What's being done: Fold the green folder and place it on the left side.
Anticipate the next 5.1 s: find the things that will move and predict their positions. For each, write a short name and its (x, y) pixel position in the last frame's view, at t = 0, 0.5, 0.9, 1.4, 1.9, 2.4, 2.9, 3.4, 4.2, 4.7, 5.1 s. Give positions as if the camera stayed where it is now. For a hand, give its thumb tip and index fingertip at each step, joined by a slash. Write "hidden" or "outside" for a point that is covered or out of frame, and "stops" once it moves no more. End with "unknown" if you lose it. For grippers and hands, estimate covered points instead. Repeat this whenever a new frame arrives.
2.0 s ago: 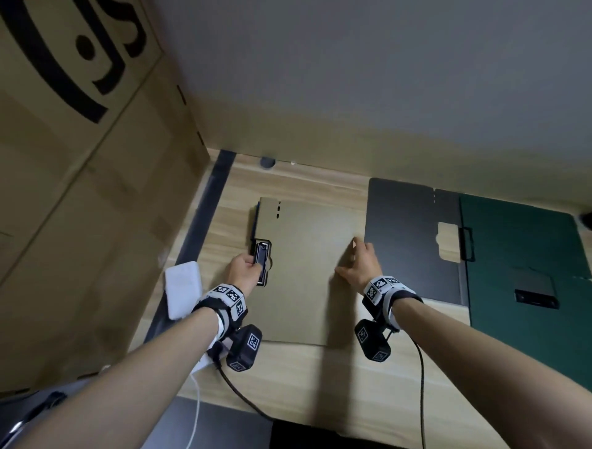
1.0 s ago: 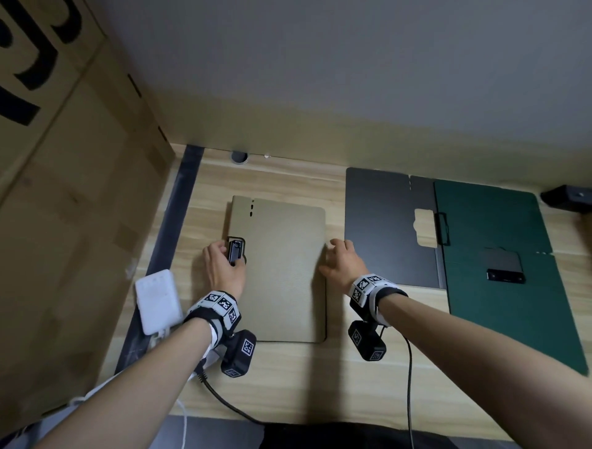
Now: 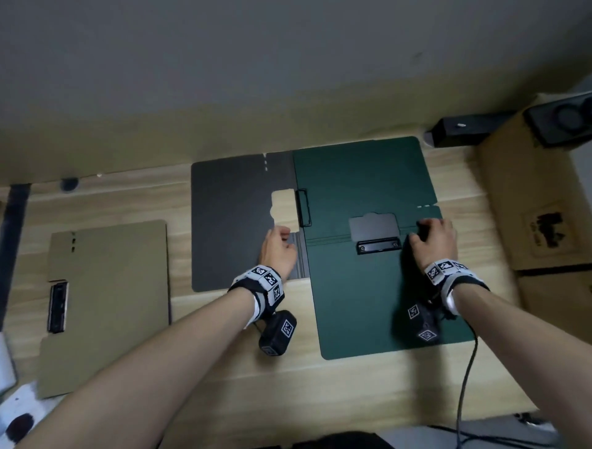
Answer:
green folder: (376, 236) (375, 236) (382, 238) (383, 244) (384, 245) (311, 242) (231, 286) (280, 313) (296, 298) (295, 295) (239, 294)
left hand: (288, 245)/(288, 233) (311, 203)/(291, 210) (297, 211)/(291, 211) (308, 210)/(290, 212) (331, 224)/(327, 212) (241, 235)/(237, 237) (197, 345)/(193, 346) (229, 374)/(235, 317) (249, 330)/(255, 310) (249, 298)/(248, 299) (200, 287)/(194, 286)
right hand: (413, 235)/(421, 226) (420, 212)/(440, 214) (434, 220)/(444, 216) (444, 227)/(447, 213) (449, 234)/(440, 224) (394, 217)/(392, 209) (309, 303)/(306, 278) (322, 280)/(316, 287) (344, 286)/(352, 295) (341, 270)/(355, 279) (297, 269)/(311, 272)

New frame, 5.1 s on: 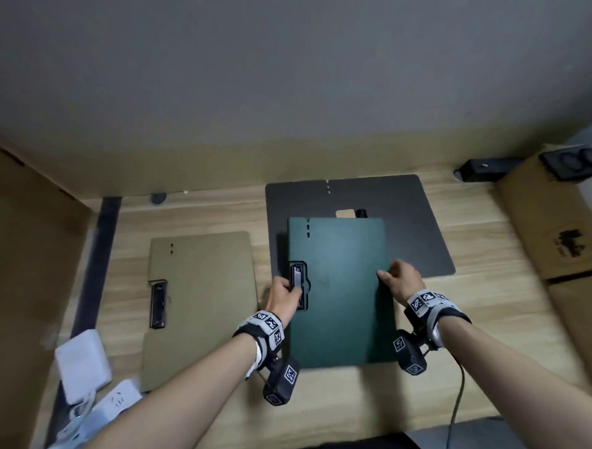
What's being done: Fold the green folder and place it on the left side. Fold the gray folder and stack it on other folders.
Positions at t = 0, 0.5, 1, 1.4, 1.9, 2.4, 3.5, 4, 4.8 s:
green folder: (339, 290) (231, 293) (205, 304) (206, 305) (204, 301) stops
gray folder: (361, 211) (361, 211) (361, 211) (361, 211) (361, 211) (359, 237) (364, 258) (323, 261) (369, 258)
left hand: (298, 286)/(291, 285) (184, 288)/(178, 305) (156, 292)/(148, 319) (161, 290)/(147, 307) (234, 285)/(233, 281) (292, 285)/(283, 274) (295, 272)/(290, 276) (261, 272)/(251, 279) (356, 277)/(349, 270)
right hand: (377, 273)/(387, 276) (270, 274)/(282, 275) (245, 285)/(262, 278) (252, 279)/(265, 277) (339, 277)/(349, 261) (346, 265)/(348, 270) (399, 280)/(405, 263) (353, 282)/(356, 276) (420, 250)/(411, 244)

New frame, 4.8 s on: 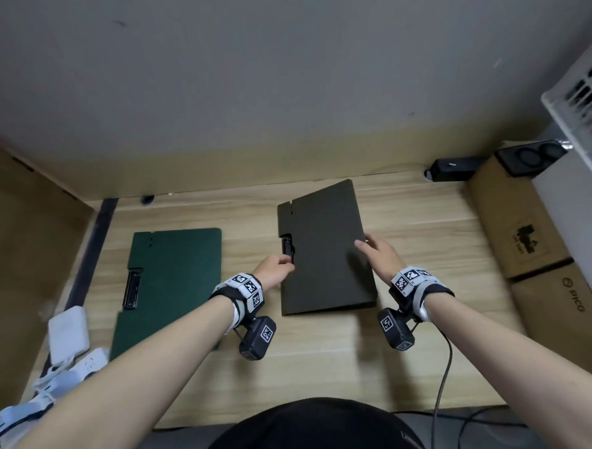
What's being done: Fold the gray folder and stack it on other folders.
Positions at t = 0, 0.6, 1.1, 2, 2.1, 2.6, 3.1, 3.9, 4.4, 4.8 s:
green folder: (173, 285) (173, 285) (173, 285) (173, 285) (173, 285) (142, 243) (194, 181) hidden hidden hidden
gray folder: (326, 252) (310, 261) (223, 265) (188, 283) (189, 282) (203, 279) (263, 216) (306, 227) (308, 220) (306, 218)
left hand: (293, 265)/(292, 260) (271, 283)/(265, 285) (169, 299)/(168, 296) (134, 299)/(122, 293) (137, 292)/(124, 294) (159, 267)/(151, 282) (217, 211)/(204, 214) (269, 224)/(253, 193) (243, 158)/(255, 168) (242, 163)/(259, 160)
right hand: (353, 240)/(355, 237) (338, 277)/(344, 277) (255, 281)/(265, 277) (209, 285)/(214, 288) (207, 282)/(211, 284) (219, 266)/(227, 276) (283, 216)/(289, 215) (338, 192)/(349, 170) (359, 159)/(357, 146) (353, 147)/(339, 144)

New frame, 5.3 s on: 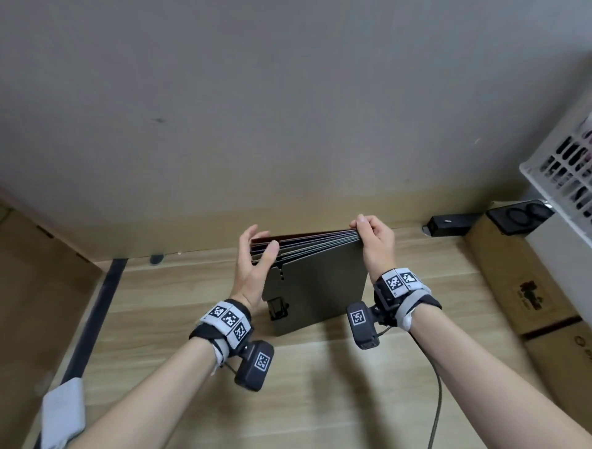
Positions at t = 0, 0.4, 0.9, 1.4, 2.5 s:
gray folder: (316, 285) (323, 284) (318, 289) (282, 281) (150, 299)
left hand: (275, 245)/(264, 229) (287, 271)/(267, 250) (290, 315)/(282, 291) (249, 289)/(245, 273) (115, 281)/(113, 294)
right hand: (359, 217)/(351, 228) (351, 256)/(355, 246) (349, 287)/(352, 268) (314, 280)/(316, 266) (164, 283)/(189, 287)

